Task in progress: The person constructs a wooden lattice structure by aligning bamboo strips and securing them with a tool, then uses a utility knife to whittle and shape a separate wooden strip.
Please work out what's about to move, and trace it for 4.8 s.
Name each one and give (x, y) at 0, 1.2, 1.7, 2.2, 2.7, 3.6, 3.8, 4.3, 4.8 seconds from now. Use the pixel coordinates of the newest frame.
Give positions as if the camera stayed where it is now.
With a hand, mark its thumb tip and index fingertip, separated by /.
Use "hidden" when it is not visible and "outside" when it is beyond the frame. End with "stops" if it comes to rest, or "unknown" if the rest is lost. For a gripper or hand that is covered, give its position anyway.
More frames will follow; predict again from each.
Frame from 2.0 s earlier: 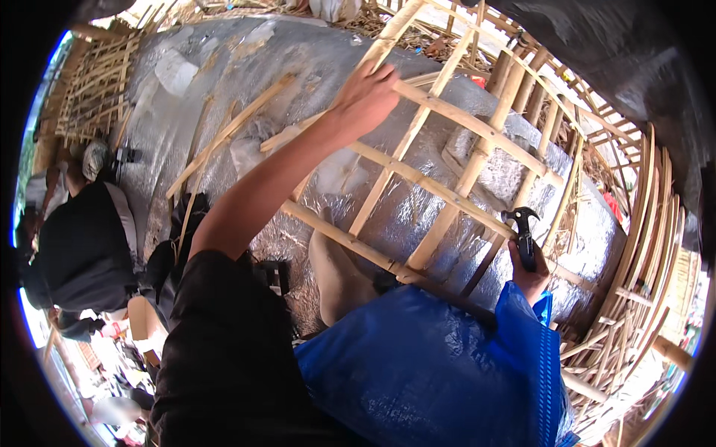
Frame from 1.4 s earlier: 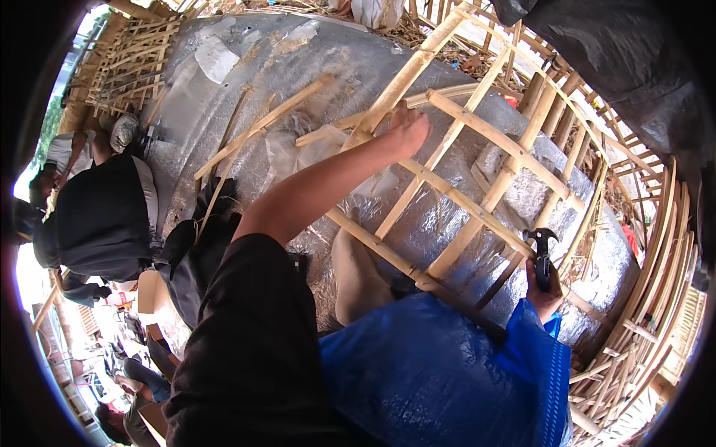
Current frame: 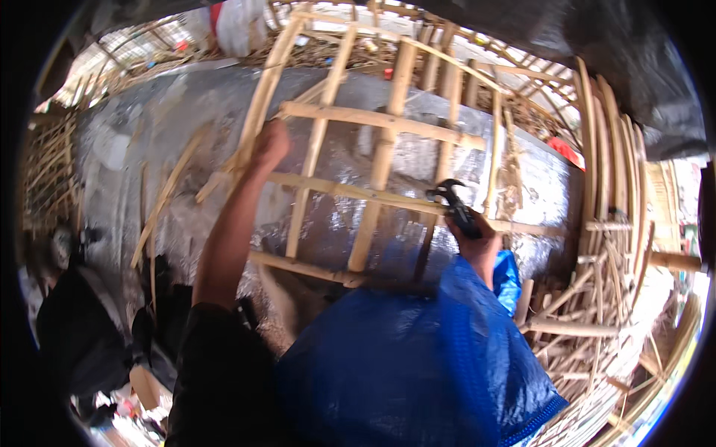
black claw hammer: (458, 205) (460, 210) (461, 211) (507, 148) (493, 138) stops
left hand: (288, 134)/(284, 139) (288, 141)/(286, 142) (443, 131)/(440, 126) (455, 129)/(451, 124) (451, 130)/(445, 125) (446, 128)/(443, 128) (443, 125)/(440, 122) (444, 126)/(444, 128) (451, 137)/(450, 136)
right hand: (451, 222)/(466, 210) (452, 225)/(466, 214) (456, 228)/(470, 215) (484, 159)/(492, 178) (472, 145)/(480, 159) stops

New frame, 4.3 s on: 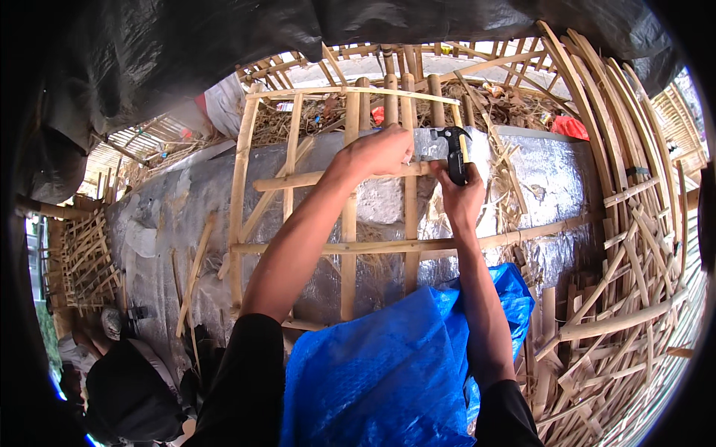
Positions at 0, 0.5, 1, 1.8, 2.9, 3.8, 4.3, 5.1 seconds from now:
black claw hammer: (456, 152) (455, 153) (456, 152) (457, 153) (445, 160) (431, 168) (445, 164) (440, 169)
left hand: (398, 158)/(399, 160) (408, 166)/(408, 165) (417, 170)/(415, 162) (409, 171)/(403, 160) (414, 162)/(411, 161) (416, 161)/(411, 160) (416, 163)/(409, 162) (404, 164)/(398, 163)
right hand: (439, 167)/(447, 167) (437, 168)/(447, 170) (438, 168)/(449, 172) (439, 166)/(455, 171) (441, 179)/(444, 183) (429, 188)/(445, 164) (434, 188)/(452, 161) (434, 192)/(450, 168)

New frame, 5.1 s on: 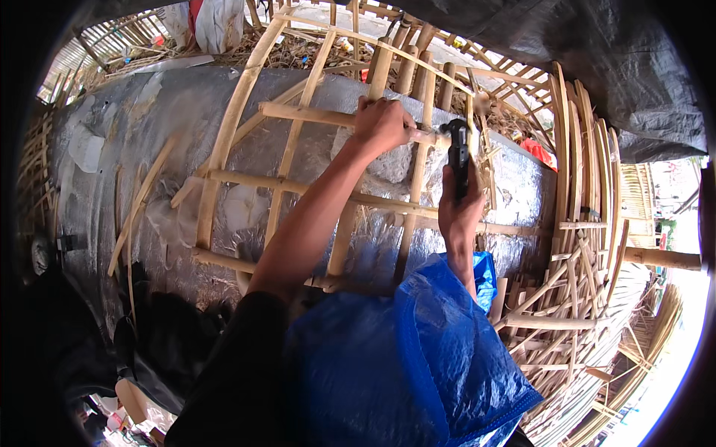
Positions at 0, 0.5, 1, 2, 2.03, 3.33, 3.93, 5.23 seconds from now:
black claw hammer: (459, 151) (458, 144) (470, 147) (467, 157) (464, 162) (456, 130) (491, 132) (504, 155)
bamboo lattice frame: (358, 177) (363, 179) (363, 173) (365, 174) (364, 176) (366, 177) (371, 180) (382, 174)
left hand: (416, 133)/(409, 130) (419, 137)/(411, 131) (422, 133)/(415, 126) (420, 131)/(411, 100) (417, 131)/(398, 95) (411, 130)/(368, 101) (414, 125)/(370, 108) (418, 131)/(375, 112)
right hand: (449, 169)/(465, 153) (451, 162)/(473, 139) (456, 168)/(480, 147) (453, 172)/(454, 187) (447, 176)/(449, 191) (461, 141)/(455, 163) (472, 144)/(458, 162) (490, 152)/(471, 166)

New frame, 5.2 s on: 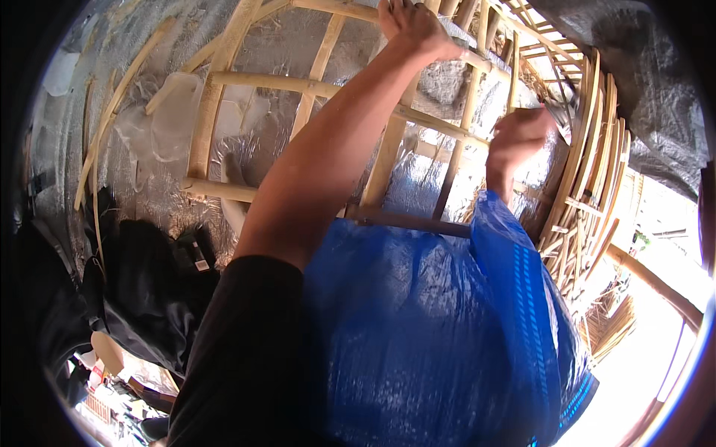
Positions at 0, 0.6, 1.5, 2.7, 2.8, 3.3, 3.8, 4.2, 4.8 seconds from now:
black claw hammer: (550, 114) (507, 77) (493, 75) (505, 77) (537, 71) (541, 85) (560, 93) (554, 122) (498, 113)
bamboo lattice frame: (405, 95) (403, 94) (403, 94) (414, 96) (406, 95) (407, 102) (411, 102) (404, 96) (388, 90)
left hand: (458, 60)/(410, 28) (455, 63)/(414, 27) (454, 58)/(412, 22) (463, 58)/(422, 15) (450, 50)/(408, 14) (449, 56)/(413, 22) (446, 56)/(415, 30) (455, 59)/(414, 15) (439, 54)/(388, 22)
right hand: (538, 107)/(511, 112) (502, 85)/(491, 109) (492, 88)/(494, 102) (511, 85)/(507, 105) (529, 62)/(508, 88) (525, 82)/(506, 106) (554, 97)/(522, 104) (563, 124)/(529, 132) (494, 119)/(473, 137)

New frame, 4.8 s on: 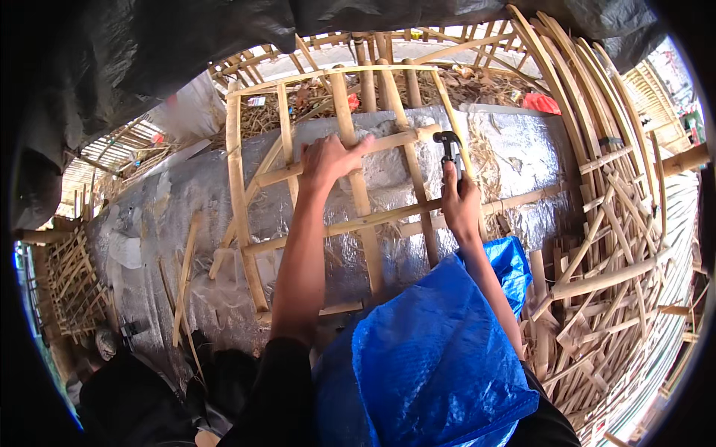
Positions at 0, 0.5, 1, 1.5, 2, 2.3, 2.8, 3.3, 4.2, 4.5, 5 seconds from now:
black claw hammer: (450, 155) (474, 129) (490, 96) (454, 114) (424, 141) (457, 112) (563, 176) (602, 200) (663, 220) (665, 227) (652, 202)
bamboo lattice frame: (360, 198) (365, 199) (371, 200) (378, 199) (379, 198) (380, 195) (343, 192) (334, 226) (443, 314) (453, 309) (433, 117)
left hand: (374, 148)/(332, 146) (366, 150)/(329, 166) (370, 155)/(334, 173) (374, 150)/(340, 166) (375, 151)/(340, 168) (378, 151)/(342, 167) (343, 139)/(308, 159) (362, 305)/(261, 282) (268, 349)/(177, 366) (302, 324)/(211, 347) outside/(315, 28)
right hand: (447, 165)/(447, 190) (472, 142)/(464, 164) (482, 106)/(463, 127) (449, 118)/(458, 135) (422, 152)/(445, 166) (447, 122)/(453, 151) (552, 189)/(533, 216) (609, 197)/(566, 179) (680, 191)/(657, 185) (686, 202)/(659, 199) (654, 171)/(632, 165)

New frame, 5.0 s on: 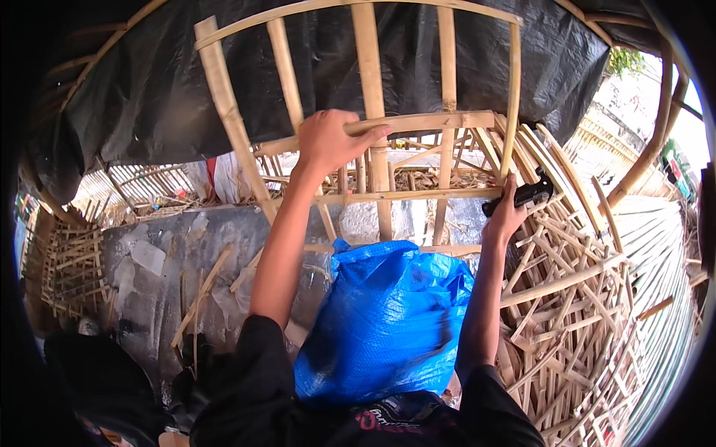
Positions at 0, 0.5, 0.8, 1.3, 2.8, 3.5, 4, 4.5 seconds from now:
black claw hammer: (524, 196) (498, 204) (475, 198) (452, 227) (448, 431) (487, 442) (528, 274) (427, 199)
bamboo lattice frame: (379, 170) (384, 191) (382, 205) (372, 242) hidden (378, 189) (384, 232) (393, 250)
short bamboo strip: hidden hidden hidden hidden (468, 405) (468, 382) (470, 230) (381, 211)
left hand: (387, 133)/(349, 142) (372, 171)/(368, 143) (370, 187)/(362, 165) (330, 236)/(304, 220) (338, 247)/(335, 228) (346, 249)/(345, 236) (339, 242)/(335, 240) (340, 262)/(340, 257)
right hand: (514, 176)/(503, 182) (484, 193)/(479, 201) (457, 197)/(459, 213) (436, 228)/(446, 236) (444, 431)/(452, 433) (468, 446)/(470, 446) (515, 288)/(523, 272) (425, 214)/(431, 208)

